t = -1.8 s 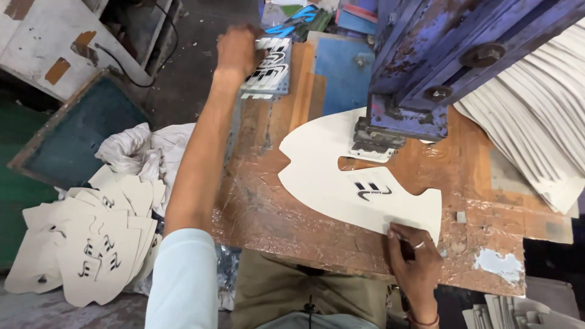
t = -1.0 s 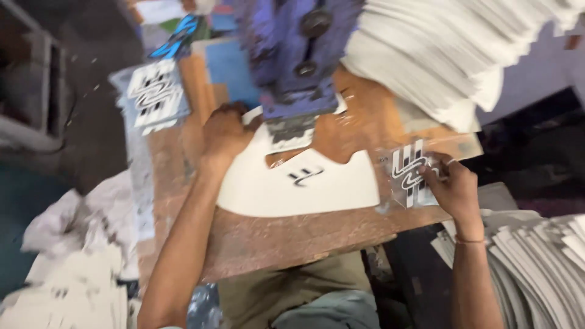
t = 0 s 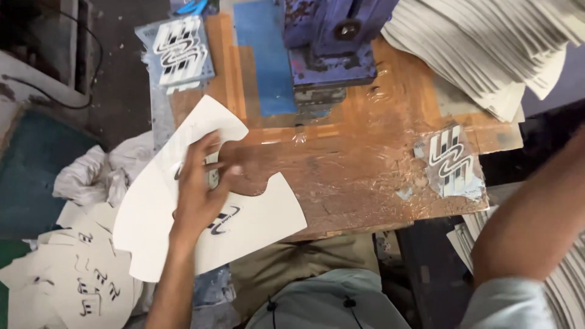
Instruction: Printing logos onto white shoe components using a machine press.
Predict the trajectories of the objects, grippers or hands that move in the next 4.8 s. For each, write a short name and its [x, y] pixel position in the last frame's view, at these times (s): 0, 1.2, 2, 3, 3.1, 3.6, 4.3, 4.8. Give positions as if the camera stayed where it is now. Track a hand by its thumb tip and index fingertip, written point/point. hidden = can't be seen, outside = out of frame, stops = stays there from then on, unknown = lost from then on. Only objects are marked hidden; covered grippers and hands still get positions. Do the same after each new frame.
white shoe upper with logo: [174, 218] [174, 233] [174, 233] [174, 233] [174, 233] [174, 233] [180, 242] [246, 232]
white shoe upper with logo: hidden [283, 168] [277, 151] [280, 166] [281, 166] [282, 163] [296, 158] [296, 158]
clear logo transfer sheet: [187, 169] [187, 180] [187, 180] [187, 180] [187, 180] [187, 180] [167, 197] [258, 185]
clear logo transfer sheet: [450, 163] [450, 163] [290, 174] [307, 132] [305, 132] [306, 135] [319, 126] [319, 126]
left hand: [234, 166]/[214, 133] [293, 138]/[269, 102] [296, 169]/[293, 137] [299, 168]/[278, 131] [299, 169]/[278, 131] [300, 169]/[281, 130] [166, 187]/[146, 181] [254, 154]/[255, 143]

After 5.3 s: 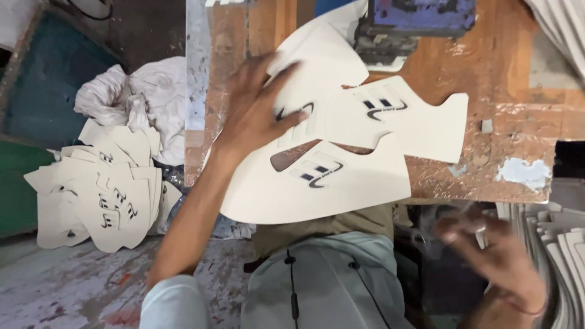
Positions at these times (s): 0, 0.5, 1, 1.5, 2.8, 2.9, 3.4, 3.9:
white shoe upper with logo: [283, 163] [96, 225] [120, 189] stops
white shoe upper with logo: [370, 101] [370, 101] [370, 101] [370, 101] [238, 156] [236, 162] [214, 157] [214, 157]
white shoe upper with logo: hidden hidden hidden hidden hidden hidden [365, 146] [353, 97]
clear logo transfer sheet: [384, 62] [384, 62] [384, 62] [384, 62] [238, 108] [236, 113] [228, 103] [228, 103]
left hand: [299, 112]/[288, 68] [79, 213]/[8, 209] outside outside [223, 113]/[200, 103] [238, 112]/[206, 80] [347, 125]/[338, 82] [343, 74]/[326, 12]
right hand: [431, 238]/[430, 232] [354, 217]/[354, 197] [399, 157]/[404, 152] [394, 157]/[399, 150] unknown

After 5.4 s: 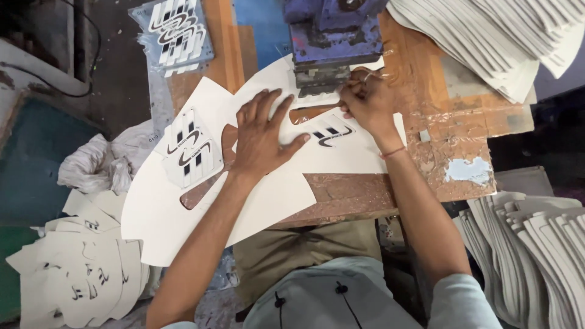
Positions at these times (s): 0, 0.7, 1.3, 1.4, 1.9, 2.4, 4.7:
white shoe upper with logo: [183, 203] [183, 203] [208, 191] [212, 178] [254, 218] [254, 200] [96, 238]
white shoe upper with logo: [288, 128] [297, 128] [311, 117] [311, 117] [311, 117] [311, 117] [194, 216]
clear logo transfer sheet: [189, 148] [189, 148] [222, 108] [217, 125] [261, 171] [272, 159] [470, 146]
clear logo transfer sheet: [320, 96] [328, 94] [337, 94] [337, 94] [337, 94] [337, 94] [188, 163]
left hand: [308, 138]/[289, 97] [312, 137]/[296, 99] [252, 112]/[228, 81] [212, 112]/[175, 85] [240, 159]/[227, 144] [261, 173]/[262, 173] [210, 167]/[169, 135]
right hand: [343, 91]/[345, 83] [347, 95]/[350, 81] [377, 115]/[380, 106] [396, 137]/[399, 132] [316, 178]/[324, 167] [288, 141]/[279, 113] outside

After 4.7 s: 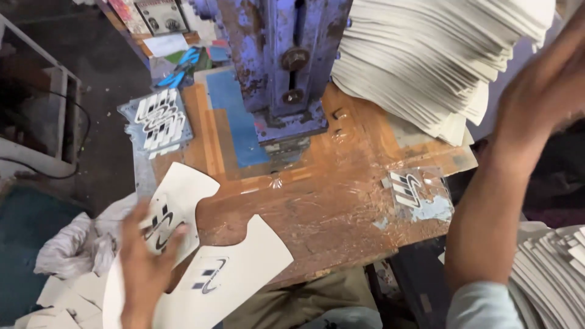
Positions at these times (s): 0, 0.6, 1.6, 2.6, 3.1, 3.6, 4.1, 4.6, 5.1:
white shoe upper with logo: hidden [281, 222] [269, 191] [251, 185] [249, 183] [254, 193] [257, 192] [262, 189] [262, 184]
clear logo transfer sheet: [416, 190] [416, 190] [456, 200] [280, 182] [290, 153] [289, 154] [292, 155] [293, 154] [293, 146]
left hand: [185, 228]/[145, 201] [291, 212]/[257, 166] [283, 194]/[272, 163] [277, 192]/[268, 159] [284, 191]/[268, 158] [286, 195]/[255, 153] [286, 193]/[266, 160] [287, 193]/[267, 160] [272, 188]/[255, 153]
right hand: [538, 78]/[546, 42] [333, 206]/[342, 180] [469, 216]/[471, 214] [308, 171]/[305, 156] [315, 157]/[314, 138] [309, 146]/[312, 128] [318, 151]/[316, 137] [316, 150]/[315, 137] [322, 150]/[323, 136]

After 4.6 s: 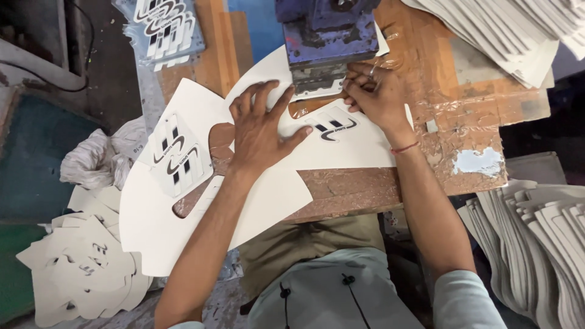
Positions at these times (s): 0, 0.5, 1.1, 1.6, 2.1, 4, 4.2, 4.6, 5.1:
white shoe upper with logo: [178, 208] [178, 208] [223, 217] [222, 208] [233, 192] [70, 241] stops
white shoe upper with logo: [288, 123] [288, 118] [285, 125] [285, 125] [285, 125] [186, 203] [181, 207] [174, 207] [174, 207]
clear logo transfer sheet: [320, 88] [321, 77] [299, 93] [299, 93] [299, 93] [188, 158] [175, 163] [181, 153] [181, 153]
clear logo transfer sheet: [178, 155] [178, 155] [219, 172] [240, 162] [279, 235] [487, 125] stops
left hand: [311, 132]/[291, 92] [295, 126]/[278, 83] [202, 160]/[179, 140] [235, 162]/[229, 163] [276, 218]/[276, 213] [225, 159]/[197, 124] [259, 149]/[234, 102] [268, 127]/[271, 87] [301, 142]/[287, 99]
right hand: [348, 83]/[348, 67] [356, 83]/[359, 65] [310, 174]/[312, 162] [259, 141]/[243, 109] [287, 217]/[272, 178] unknown

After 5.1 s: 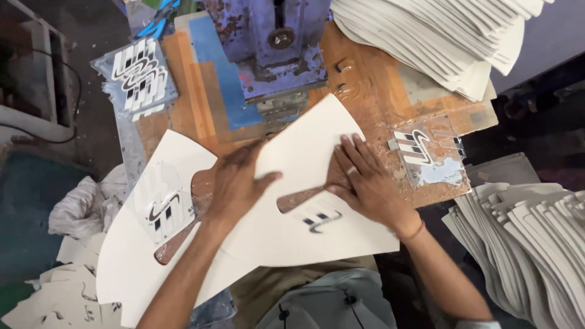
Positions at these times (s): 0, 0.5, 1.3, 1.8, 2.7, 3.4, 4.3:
white shoe upper with logo: [160, 254] [160, 254] [160, 254] [160, 254] [160, 254] [160, 254] [212, 214]
white shoe upper with logo: [279, 201] [262, 161] [259, 151] [254, 150] [254, 153] [261, 150] [286, 144]
clear logo transfer sheet: [165, 203] [165, 203] [165, 203] [165, 203] [165, 203] [165, 203] [210, 165]
clear logo transfer sheet: [425, 148] [425, 148] [341, 139] [257, 162] [288, 114] [289, 114] [274, 108]
left hand: [279, 174]/[260, 136] [270, 134]/[245, 100] [281, 161]/[269, 126] [275, 160]/[264, 124] [278, 154]/[258, 122] [279, 153]/[261, 121] [204, 146]/[190, 126]
right hand: [331, 181]/[340, 145] [313, 117]/[325, 93] [378, 171]/[375, 164] [290, 147]/[285, 136] [312, 102]/[310, 92] [316, 103]/[313, 91] [216, 149]/[216, 142]

